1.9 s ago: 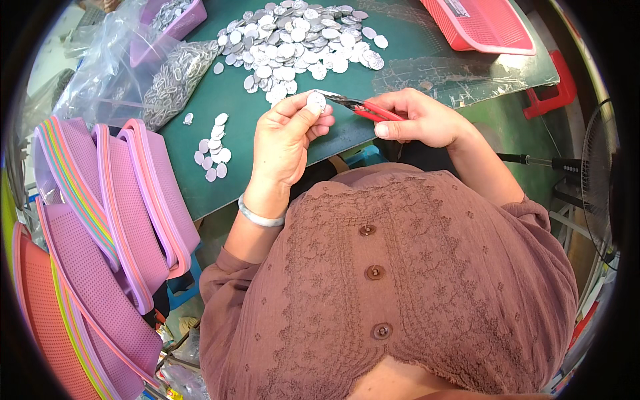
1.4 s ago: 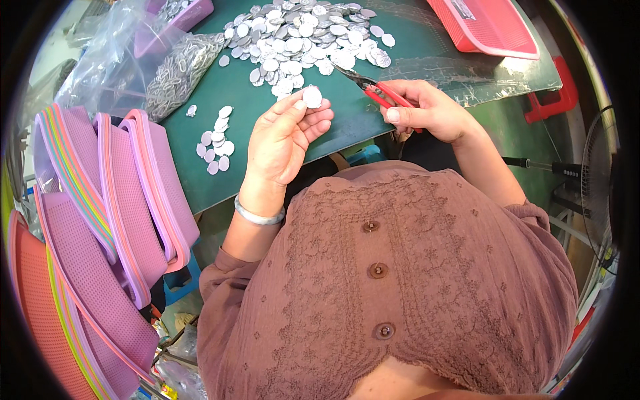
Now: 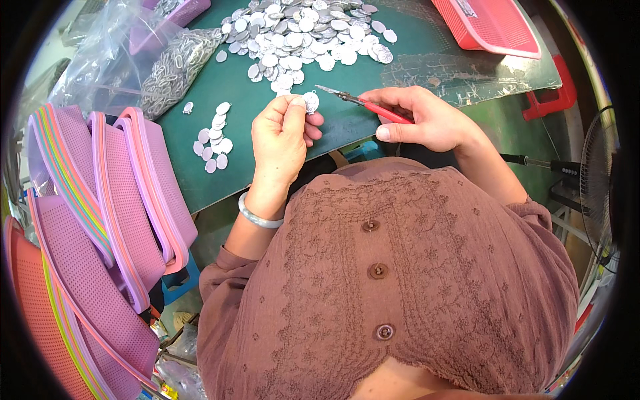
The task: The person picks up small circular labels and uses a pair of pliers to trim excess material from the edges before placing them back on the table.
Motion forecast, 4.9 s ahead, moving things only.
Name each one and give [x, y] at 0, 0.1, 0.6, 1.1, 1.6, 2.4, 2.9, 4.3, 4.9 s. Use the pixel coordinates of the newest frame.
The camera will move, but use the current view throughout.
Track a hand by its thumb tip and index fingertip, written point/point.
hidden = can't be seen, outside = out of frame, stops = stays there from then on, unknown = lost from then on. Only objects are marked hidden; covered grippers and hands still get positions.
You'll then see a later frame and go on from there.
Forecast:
red-handled pliers: [370, 105] [368, 106] [367, 106] [367, 107] [369, 109] [383, 86] [384, 84] [380, 89] [374, 99]
oval silver label: [310, 102] [309, 100] [310, 99] [311, 99] [312, 101] [296, 96] [281, 100] [294, 96] [306, 87]
left hand: [299, 98]/[312, 105] [299, 96]/[311, 103] [299, 95]/[311, 100] [300, 95]/[312, 99] [314, 96]/[324, 94] [279, 94]/[305, 84] [270, 104]/[288, 84] [287, 98]/[287, 93] [293, 90]/[295, 89]
right hand: [378, 139]/[363, 104] [377, 139]/[362, 107] [376, 139]/[360, 107] [376, 140]/[361, 108] [374, 138]/[358, 110] [385, 111]/[372, 87] [385, 109]/[375, 84] [385, 119]/[371, 90] [382, 134]/[369, 89]

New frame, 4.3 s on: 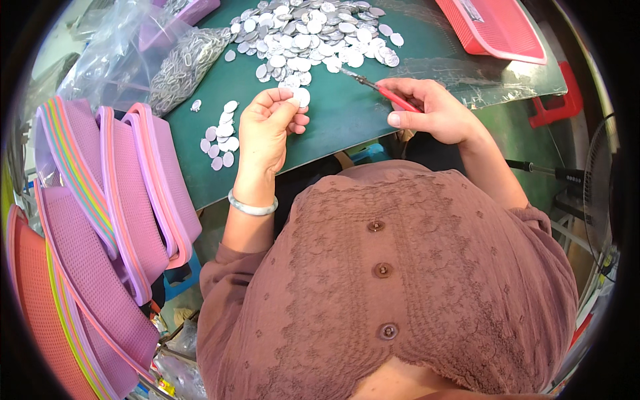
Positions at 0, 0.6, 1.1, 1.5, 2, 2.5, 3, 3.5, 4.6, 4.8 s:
red-handled pliers: [386, 92] [380, 102] [379, 102] [396, 92] [408, 80] [455, 70] [464, 69] [463, 70] [419, 76] [405, 84]
oval silver label: [301, 97] [312, 88] [318, 87] [328, 88] [339, 96] [393, 55] [430, 48] stops
left hand: [294, 98]/[295, 94] [300, 91]/[302, 90] [308, 89]/[303, 91] [318, 92]/[313, 90] [337, 97]/[330, 83] [389, 60]/[387, 50] [373, 14]/[375, 8] [372, 63]/[381, 47] [352, 65]/[348, 57] [347, 62]/[342, 51]
right hand: [390, 121]/[378, 93] [387, 136]/[375, 92] [384, 136]/[373, 92] [397, 124]/[388, 82] [412, 110]/[397, 79] [456, 91]/[432, 55] [467, 90]/[443, 53] [463, 90]/[441, 51] [421, 104]/[406, 68] [406, 116]/[399, 72]

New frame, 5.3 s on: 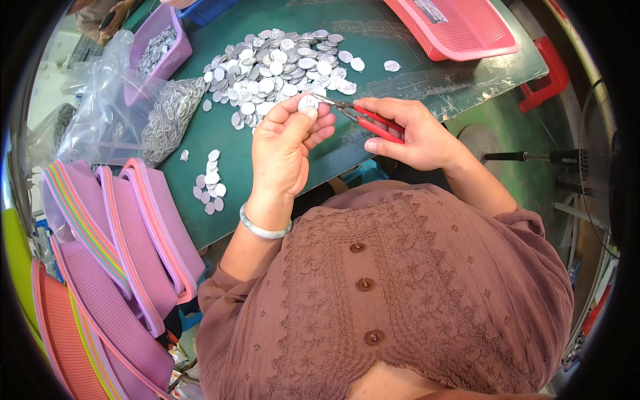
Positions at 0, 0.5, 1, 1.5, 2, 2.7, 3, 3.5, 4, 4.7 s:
oval silver label: [308, 105] [310, 109] [300, 108] [295, 110] [291, 111] [301, 139] [302, 139] [247, 167] [239, 170] [228, 174]
oval silver label: hidden hidden hidden hidden hidden [264, 126] [264, 126] [264, 126] [264, 126] [278, 131]
left hand: [308, 109]/[310, 96] [309, 114]/[312, 99] [288, 115]/[301, 101] [272, 118]/[296, 104] [272, 119]/[293, 105] [290, 157]/[281, 135] [302, 148]/[296, 130] [245, 164]/[240, 165] [262, 133]/[258, 120] [276, 137]/[275, 128]
right hand: [369, 147]/[359, 106] [371, 152]/[357, 120] [376, 134]/[361, 110] [375, 136]/[361, 108] [375, 136]/[362, 109] [377, 138]/[363, 110] [374, 141]/[361, 112] stops

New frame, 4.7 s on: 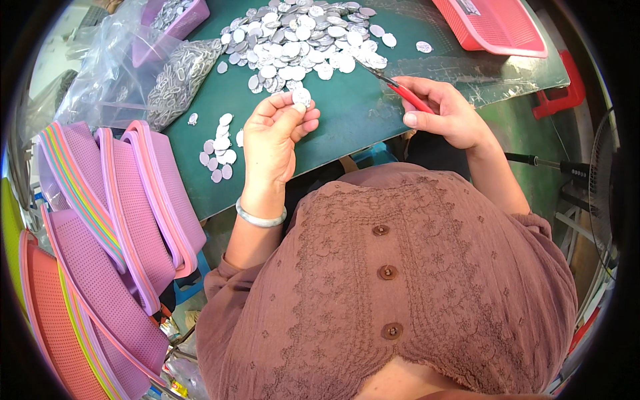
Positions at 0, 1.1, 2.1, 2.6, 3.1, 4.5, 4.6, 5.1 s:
red-handled pliers: [401, 90] [383, 110] [381, 111] [379, 113] [381, 115] [391, 93] [390, 94] [387, 98]
oval silver label: [301, 97] [323, 102] [323, 106] [322, 107] [322, 108] [313, 120] stops
left hand: [298, 104]/[297, 95] [318, 104]/[318, 100] [319, 108]/[318, 103] unknown
right hand: [405, 122]/[391, 89] [390, 144]/[377, 99] [387, 146]/[373, 101] [386, 146]/[373, 102] [387, 146]/[373, 111] [394, 123]/[381, 93] [394, 124]/[381, 93] [393, 130]/[379, 95]

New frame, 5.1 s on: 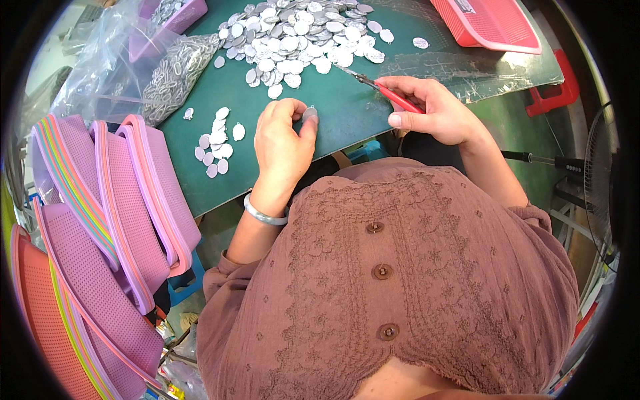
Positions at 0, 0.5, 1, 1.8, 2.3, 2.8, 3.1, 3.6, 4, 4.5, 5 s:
red-handled pliers: [385, 91] [386, 92] [387, 92] [388, 91] [387, 88] [388, 90] [387, 89] [385, 91] [377, 102] [374, 106] [372, 106]
oval silver label: [310, 115] [300, 121] [300, 121] [275, 127] [266, 127] [256, 128] [249, 128] stops
oval silver label: [275, 91] [275, 91] [275, 91] [275, 91] [287, 104] [304, 119] [305, 118] [314, 114] [315, 110] [315, 103] [316, 101]
left hand: [309, 119]/[301, 109] [279, 132]/[281, 117] [302, 135]/[286, 137] [274, 131]/[270, 122] [280, 114]/[280, 102] [300, 130]/[293, 128] [299, 133]/[294, 124] [316, 121]/[300, 115] [319, 118]/[311, 110] [322, 103]/[318, 93] [322, 99]/[320, 92]
right hand: [391, 123]/[376, 89] [392, 121]/[378, 93] [392, 121]/[378, 92] [392, 120]/[380, 88] [394, 119]/[380, 89] [392, 120]/[379, 90] [392, 119]/[380, 89] [390, 121]/[378, 90] [388, 137]/[376, 93] [386, 142]/[373, 97] [382, 143]/[369, 98]

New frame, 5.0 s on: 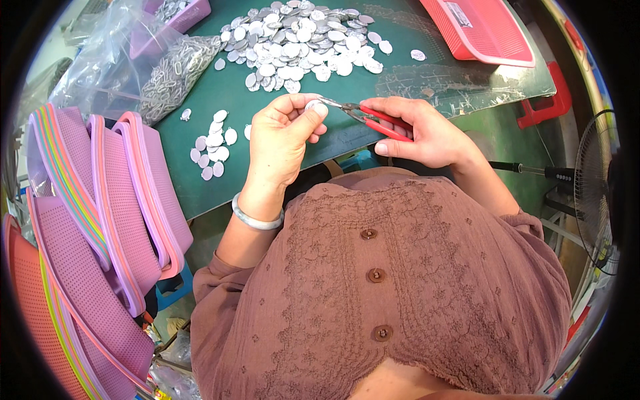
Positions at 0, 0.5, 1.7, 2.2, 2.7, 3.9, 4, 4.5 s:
red-handled pliers: [369, 115] [370, 116] [382, 96] [381, 98] stops
oval silver label: [316, 108] [318, 107] [314, 100] [311, 101] [301, 122] hidden hidden hidden
oval silver label: [292, 86] [292, 86] [292, 86] [292, 86] [292, 86] [294, 87] [295, 88] [307, 111]
left hand: [322, 106]/[320, 99] [323, 104]/[321, 100] [291, 99]/[314, 93] [288, 102]/[309, 95] [284, 132]/[280, 107] [286, 99]/[291, 85] [292, 96]/[295, 83] [302, 117]/[297, 104]
right hand: [378, 151]/[366, 107] [377, 147]/[366, 108] [386, 127]/[373, 97] [385, 128]/[373, 99] [387, 131]/[375, 100] stops

